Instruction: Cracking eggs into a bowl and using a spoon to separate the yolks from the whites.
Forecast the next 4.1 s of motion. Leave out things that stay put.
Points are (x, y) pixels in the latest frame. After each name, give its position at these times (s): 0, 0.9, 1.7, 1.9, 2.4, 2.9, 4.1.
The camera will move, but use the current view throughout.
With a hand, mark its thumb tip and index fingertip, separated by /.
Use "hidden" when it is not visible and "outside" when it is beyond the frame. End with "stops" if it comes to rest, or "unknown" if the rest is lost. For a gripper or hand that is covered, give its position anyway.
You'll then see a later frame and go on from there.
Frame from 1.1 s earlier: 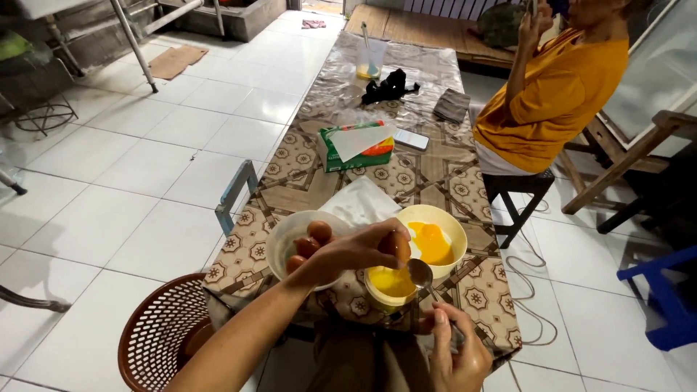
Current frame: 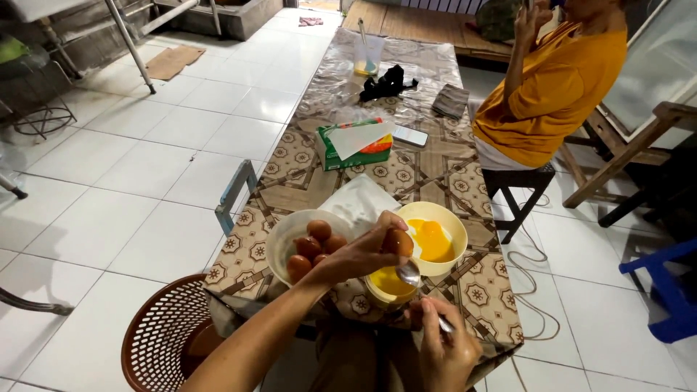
metal spoon: (423, 292) (429, 289) (436, 295) stops
left hand: (407, 262)/(403, 238) (407, 261)/(400, 235) (395, 262)/(404, 238) (398, 262)/(408, 239) (402, 242)/(402, 242) (408, 256)/(405, 248) (415, 259)/(416, 249)
right hand: (429, 304)/(426, 301) (435, 301)/(432, 297) (444, 310)/(436, 308) (448, 311)/(438, 309) stops

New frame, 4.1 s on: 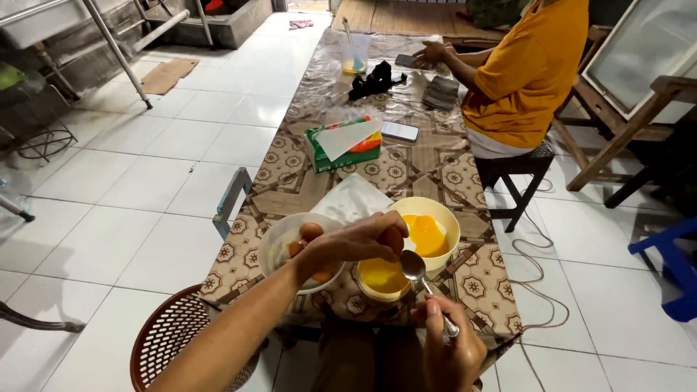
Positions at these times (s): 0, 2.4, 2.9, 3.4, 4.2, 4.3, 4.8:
brown egg: (391, 240) (387, 243) (385, 245) (368, 249) (281, 242) (282, 242) (291, 240)
metal spoon: (426, 286) (407, 295) (406, 293) (409, 256) hidden hidden hidden
left hand: (398, 256)/(399, 246) (397, 251)/(392, 244) (394, 255)/(395, 244) (378, 264)/(383, 233) (294, 257)/(285, 227) (297, 254)/(288, 226) (308, 251)/(293, 226)
right hand: (435, 302)/(427, 299) (410, 301)/(407, 300) (413, 305)/(407, 302) (426, 268)/(411, 259) (291, 236)/(293, 247) (290, 235)/(295, 250) (304, 235)/(304, 242)

